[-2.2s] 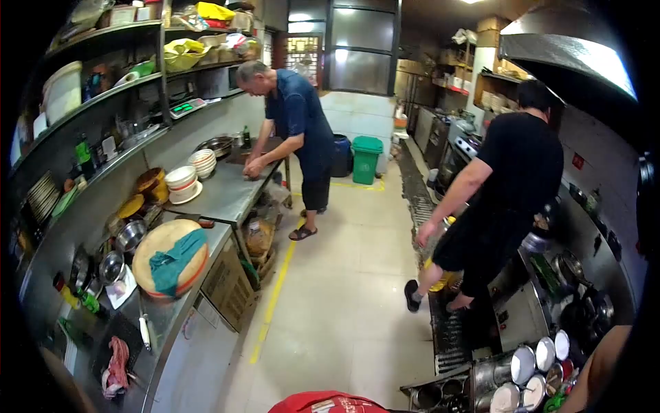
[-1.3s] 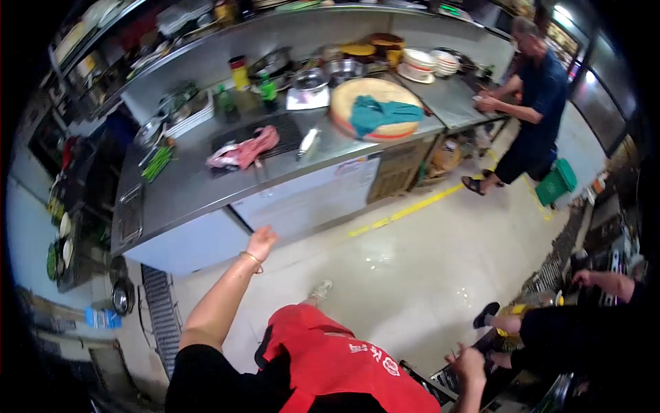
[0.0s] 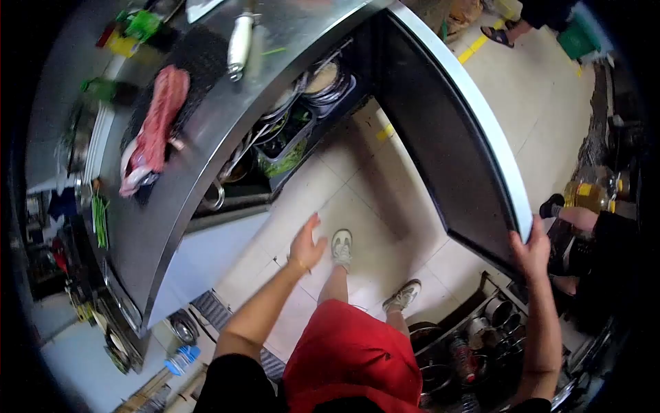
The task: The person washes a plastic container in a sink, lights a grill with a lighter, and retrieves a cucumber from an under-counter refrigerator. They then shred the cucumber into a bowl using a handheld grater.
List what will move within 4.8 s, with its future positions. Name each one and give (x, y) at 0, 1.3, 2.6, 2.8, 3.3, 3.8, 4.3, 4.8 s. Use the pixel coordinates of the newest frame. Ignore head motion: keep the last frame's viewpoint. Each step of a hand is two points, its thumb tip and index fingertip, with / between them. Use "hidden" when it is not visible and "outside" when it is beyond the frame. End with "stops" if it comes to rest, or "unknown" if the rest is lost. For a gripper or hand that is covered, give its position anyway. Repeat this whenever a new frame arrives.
refrigerator door: (454, 139) (448, 125) (315, 129) (315, 129) hidden hidden hidden hidden
long cucumber: hidden hidden (511, 356) (499, 193) hidden outside hidden outside
short cucumber: hidden hidden (381, 345) (329, 126) outside outside stops
left hand: (324, 239)/(312, 214) (302, 105)/(309, 107) outside/(391, 408) (318, 182)/(307, 131) outside outside outside unknown
right hand: (515, 235)/(529, 217) (513, 263)/(538, 241) (479, 376)/(483, 380) (509, 222)/(510, 183) unknown

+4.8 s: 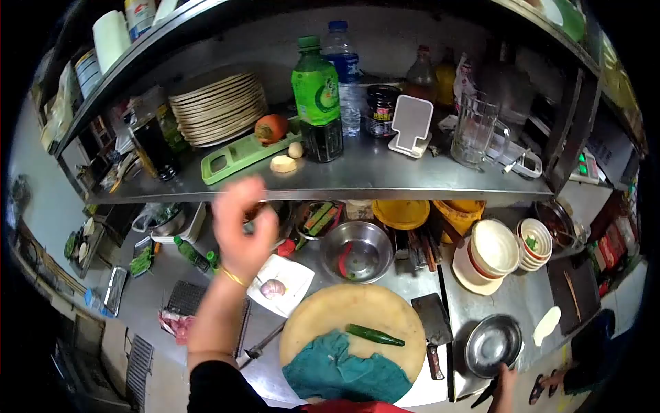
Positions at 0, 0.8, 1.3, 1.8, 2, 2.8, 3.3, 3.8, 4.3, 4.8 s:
long cucumber: (489, 390) (504, 360) (521, 348) (515, 354) (520, 349) (526, 342) (524, 354) (515, 354) (520, 342) (526, 355)
small steel bowl: (493, 346) (482, 334) stops
green and blue grater: (247, 152) (219, 192) (487, 325) (494, 334) (499, 336) (510, 337) (501, 334) (497, 335) (505, 340) (486, 338)
left hand: (271, 213)/(260, 193) (207, 248)/(208, 244) (493, 362)/(491, 351) (502, 361)/(499, 351) (506, 362)/(503, 352) (513, 369)/(512, 355) (513, 363)/(511, 347) (504, 366)/(500, 350) (505, 375)/(505, 358) (490, 370)/(489, 355)
right hand: (503, 362)/(507, 356) (508, 353)/(505, 354) (527, 368)/(529, 346) (527, 355)/(522, 338) (529, 356)/(520, 340) (528, 342)/(525, 326) (531, 346)/(525, 335) (521, 352)/(516, 341) (521, 339)/(516, 331) (527, 363)/(523, 344)

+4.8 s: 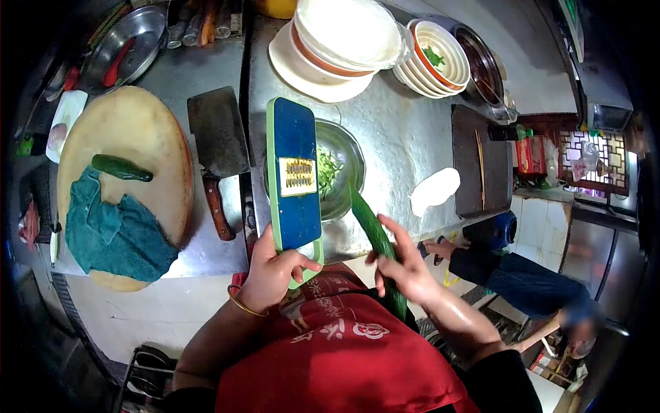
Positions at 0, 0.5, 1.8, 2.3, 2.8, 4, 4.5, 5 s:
long cucumber: (381, 246) (391, 257) (377, 228) (376, 218) (368, 220) (389, 179) (381, 189) (376, 190)
green and blue grater: (296, 183) (307, 176) (336, 203) (336, 204) (329, 197) (337, 195) (353, 199) (352, 206)
left hand: (297, 255)/(301, 221) (308, 250)/(313, 216) (321, 270)/(331, 240) (314, 270)/(329, 238) (312, 259)/(324, 230) (320, 266)/(330, 231) (342, 269)/(352, 243) (343, 273)/(350, 242)
right hand: (380, 266)/(380, 220) (396, 286)/(401, 246) (391, 265)/(387, 222) (384, 265)/(379, 223) (382, 255)/(377, 211) (396, 193)/(395, 186) (392, 226)/(390, 192) (392, 210)/(383, 184)

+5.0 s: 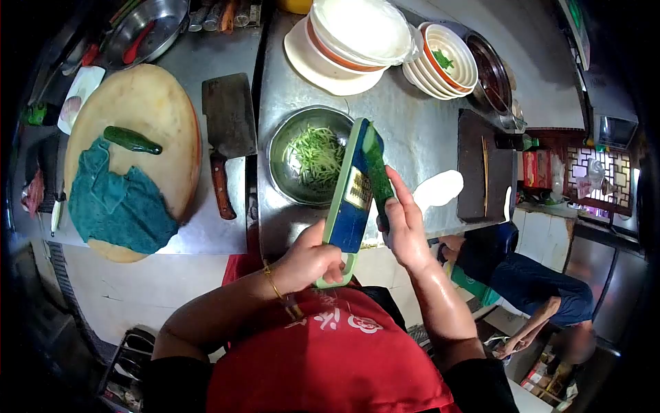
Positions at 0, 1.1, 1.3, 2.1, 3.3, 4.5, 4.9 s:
long cucumber: (378, 178) (334, 197) (380, 132) (342, 238) (335, 231) (344, 251) (350, 202)
green and blue grater: (354, 192) (320, 159) (342, 183) (299, 184) (320, 216) (328, 214) (328, 220)
left hand: (339, 258)/(349, 228) (321, 231)/(327, 202) (318, 252)/(330, 222) (286, 261)/(295, 229) (314, 280)/(321, 251) (325, 280)/(331, 252) (322, 284)/(329, 256)
right hand: (393, 197)/(385, 173) (356, 225)/(354, 198) (390, 142)/(386, 127) (366, 269)/(363, 234) (354, 258)/(344, 228) (364, 280)/(357, 243) (364, 233)/(358, 199)

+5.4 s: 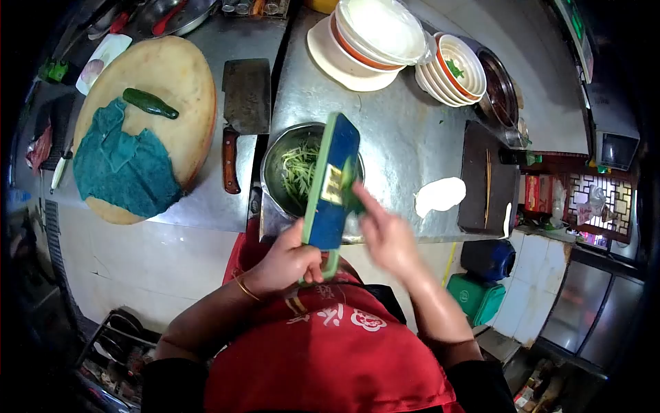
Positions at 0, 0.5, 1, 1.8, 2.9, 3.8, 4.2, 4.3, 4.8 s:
long cucumber: (351, 188) (323, 226) (344, 175) (336, 224) (350, 160) (341, 161) (340, 157) (327, 211) (349, 145)
green and blue grater: (332, 188) (313, 172) (335, 186) (319, 184) (332, 185) (327, 182) (326, 181) (318, 174) (333, 182)
left hand: (315, 256)/(327, 228) (305, 245)/(315, 215) (318, 256)/(327, 227) (311, 252)/(320, 222) (319, 250)/(329, 219) (318, 249)/(326, 221) (313, 249)/(322, 221) (310, 245)/(318, 213) (317, 250)/(327, 220)
right hand: (365, 224)/(361, 192) (344, 245)/(339, 207) (358, 206)/(356, 174) (360, 252)/(353, 214) (362, 177)/(362, 165) (349, 169)/(354, 164) (347, 168)/(356, 164) (342, 213)/(349, 205) (356, 151)/(363, 150)

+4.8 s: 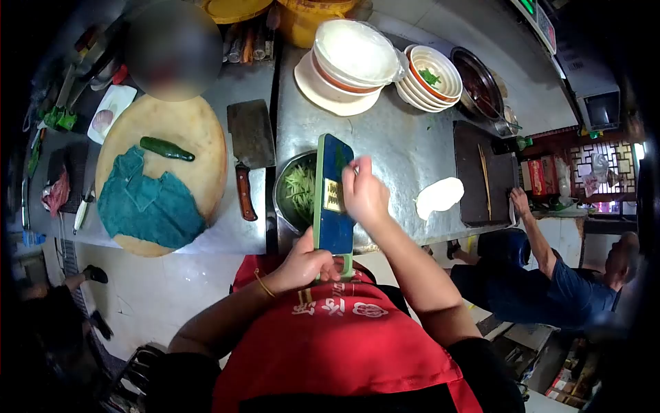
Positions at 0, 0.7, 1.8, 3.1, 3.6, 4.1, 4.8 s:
long cucumber: (342, 165) (339, 176) hidden hidden hidden (354, 137) (237, 79)
green and blue grater: (334, 198) (330, 190) (332, 192) (321, 188) (313, 187) (313, 187) (115, 51)
left hand: (329, 257)/(334, 231) (326, 250)/(329, 224) (326, 249)/(333, 223) (323, 246)/(325, 220) (322, 245)/(323, 222) (318, 242)/(319, 215) (114, 97)/(115, 96)
right hand: (349, 170)/(356, 167) (345, 183)/(347, 177) (345, 164)/(349, 160) (339, 184)/(340, 149) (333, 208)/(330, 171) (356, 151)/(362, 117) (257, 54)/(252, 67)

